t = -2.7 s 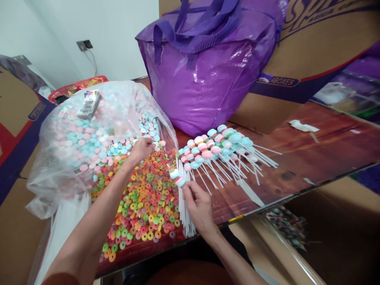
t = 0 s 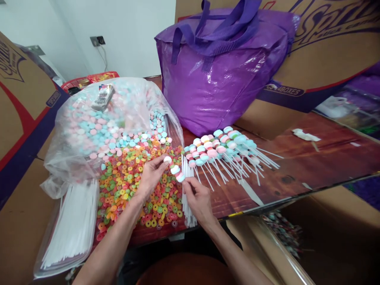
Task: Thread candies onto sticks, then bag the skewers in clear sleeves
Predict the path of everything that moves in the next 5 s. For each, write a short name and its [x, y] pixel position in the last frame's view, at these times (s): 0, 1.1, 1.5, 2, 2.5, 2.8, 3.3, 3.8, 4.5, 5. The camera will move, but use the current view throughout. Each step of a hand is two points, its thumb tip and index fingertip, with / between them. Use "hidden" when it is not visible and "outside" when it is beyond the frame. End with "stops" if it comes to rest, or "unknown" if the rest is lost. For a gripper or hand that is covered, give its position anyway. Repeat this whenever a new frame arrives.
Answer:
white stick candy skewer: [180, 177] [185, 177] [181, 176] [213, 155] hidden hidden hidden hidden hidden hidden
white stick candy skewer: hidden hidden hidden hidden hidden hidden hidden hidden [177, 168] [166, 172]
white marshmallow: [167, 159] [180, 166] [171, 162] [205, 145] hidden hidden hidden hidden hidden hidden
white and pale blue marshmallow: hidden hidden hidden hidden hidden hidden hidden hidden [164, 150] [154, 158]
left hand: [170, 162]/[170, 155] [178, 169]/[181, 163] [172, 166]/[171, 157] [168, 164]/[167, 158] [165, 164]/[166, 161] [160, 146]/[164, 147] [161, 140]/[163, 138] [164, 135]/[168, 136] [169, 150]/[165, 149] [154, 159]/[154, 155]
right hand: [184, 182]/[182, 189] [188, 182]/[186, 189] [188, 182]/[183, 186] [218, 162]/[210, 163] [192, 177]/[191, 179] [189, 185]/[187, 183] [192, 181]/[188, 180] [193, 181]/[188, 181] [183, 180]/[179, 178] [173, 182]/[167, 182]

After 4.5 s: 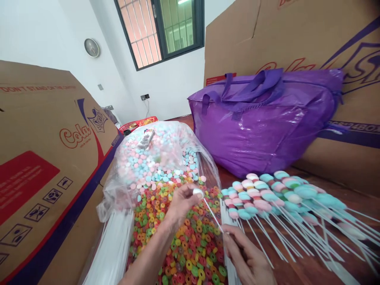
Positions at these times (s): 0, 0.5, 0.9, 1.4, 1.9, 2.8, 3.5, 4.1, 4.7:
white stick candy skewer: [214, 216] [201, 219] [197, 224] [206, 228] [218, 226] [217, 225] [212, 224] [209, 225] [220, 219]
white and pale blue marshmallow: [198, 193] [188, 200] [185, 202] [203, 217] [216, 222] [215, 221] [209, 220] [206, 220] [219, 217]
green gummy ring: hidden hidden hidden hidden hidden [204, 187] [200, 204] [201, 211] [217, 211]
left hand: [204, 195]/[200, 191] [188, 202]/[188, 196] [186, 205]/[187, 199] [201, 219]/[205, 213] [195, 195]/[199, 195] [203, 193]/[207, 191] [201, 207]/[201, 201] [198, 213]/[203, 207] [196, 180]/[201, 178]
right hand: [223, 236]/[218, 232] [210, 235]/[203, 233] [205, 236]/[197, 229] [207, 232]/[200, 232] [224, 238]/[216, 236] [223, 237]/[217, 242] [220, 237]/[210, 229] [217, 235]/[208, 237] [226, 227]/[221, 234]

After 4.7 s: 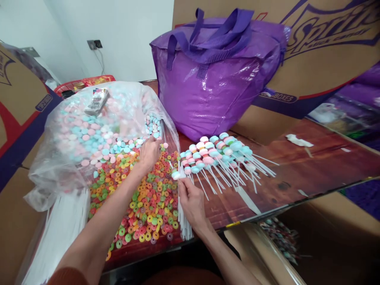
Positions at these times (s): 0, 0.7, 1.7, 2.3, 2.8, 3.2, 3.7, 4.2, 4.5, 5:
white stick candy skewer: [177, 177] [175, 177] [175, 177] [166, 181] [165, 182] [166, 183] [179, 173] [178, 177] [177, 177] [174, 178]
white and pale blue marshmallow: [176, 175] [174, 175] [174, 175] [166, 181] [165, 182] [166, 183] [179, 172] [177, 176] [177, 176] [174, 178]
blue marshmallow: hidden hidden [158, 145] [155, 165] [158, 168] [161, 173] [176, 164] [174, 168] [173, 169] [169, 169]
green gummy ring: [175, 171] [172, 171] [172, 171] [163, 176] [162, 177] hidden hidden hidden hidden hidden
left hand: [158, 147]/[163, 145] [154, 143]/[157, 141] [159, 147]/[158, 140] [157, 168]/[157, 160] [157, 171]/[159, 165] [159, 176]/[166, 169] [160, 155]/[165, 150] [161, 150]/[163, 148] [161, 151]/[165, 151] [160, 159]/[160, 156]
right hand: [181, 182]/[177, 187] [180, 182]/[176, 189] [180, 183]/[174, 186] [172, 188]/[166, 189] [169, 188]/[166, 195] [168, 187]/[170, 199] [182, 178]/[183, 189] [180, 181]/[180, 191] [180, 182]/[179, 192] [178, 183]/[177, 192]

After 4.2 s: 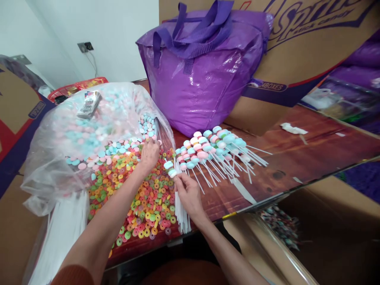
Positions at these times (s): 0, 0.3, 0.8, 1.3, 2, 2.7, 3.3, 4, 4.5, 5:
white stick candy skewer: [173, 173] [172, 173] [169, 174] [163, 177] [160, 180] [160, 182] [173, 176] [174, 175] [172, 177] [169, 178]
white and pale blue marshmallow: [172, 173] [172, 173] [169, 174] [163, 177] [160, 180] [160, 182] [173, 176] [173, 175] [172, 177] [169, 178]
blue marshmallow: [168, 165] [168, 165] [164, 166] [157, 169] [153, 172] [158, 175] [169, 168] [170, 167] [166, 169] [164, 171]
pink marshmallow: hidden hidden hidden hidden hidden hidden hidden hidden [157, 158] [150, 161]
orange gummy ring: hidden hidden [154, 155] [151, 165] [147, 166] hidden hidden hidden hidden hidden
left hand: [156, 148]/[159, 146] [156, 149]/[160, 149] [154, 157]/[154, 154] [154, 168]/[152, 164] [149, 166]/[150, 163] [156, 172]/[155, 168] [158, 155]/[161, 152] [162, 142]/[164, 144] [154, 160]/[153, 155] [151, 162]/[148, 160]
right hand: [175, 177]/[175, 186] [175, 178]/[175, 187] [172, 178]/[172, 188] [167, 182]/[166, 189] [164, 184]/[163, 192] [164, 187]/[162, 195] [177, 181]/[176, 190] [178, 180]/[176, 190] [175, 182]/[174, 191] [173, 184]/[172, 192]

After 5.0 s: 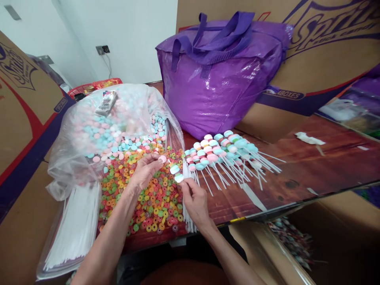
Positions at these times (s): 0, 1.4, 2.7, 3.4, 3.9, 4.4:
white stick candy skewer: [179, 177] [177, 179] [232, 146] hidden hidden hidden
white and pale blue marshmallow: [179, 177] [177, 179] [230, 144] hidden hidden hidden
blue marshmallow: [175, 169] [173, 171] [226, 138] hidden hidden hidden
pink marshmallow: [162, 159] [167, 162] [221, 132] hidden hidden hidden
left hand: [164, 160]/[161, 158] [167, 165]/[171, 159] [157, 162]/[158, 158] [153, 144]/[157, 142] [164, 138]/[166, 137] [173, 161]/[171, 161]
right hand: [183, 182]/[181, 190] [180, 183]/[179, 191] [235, 153]/[227, 154] [192, 188]/[187, 186] [191, 185]/[187, 180] [180, 167]/[176, 167]

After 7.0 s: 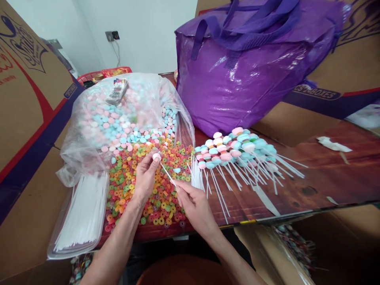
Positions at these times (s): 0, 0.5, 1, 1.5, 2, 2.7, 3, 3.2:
white stick candy skewer: [168, 174] [168, 174] [172, 175] [189, 172] [188, 172] [189, 172] [187, 172] [182, 172]
pink marshmallow: [157, 158] [159, 159] [173, 163] [187, 166] [186, 166] [187, 166] [185, 166] [180, 165]
left hand: [159, 158]/[159, 151] [161, 159]/[161, 154] [172, 166]/[174, 160] [174, 154]/[175, 152] [176, 153]/[177, 158] [173, 160]/[175, 163] [176, 151]/[176, 153] [175, 148]/[172, 149]
right hand: [178, 188]/[170, 181] [174, 185]/[167, 178] [174, 177]/[164, 180] [192, 178]/[185, 178] [191, 179]/[184, 179] [192, 179]/[185, 182] [191, 179]/[184, 181] [187, 179]/[179, 178]

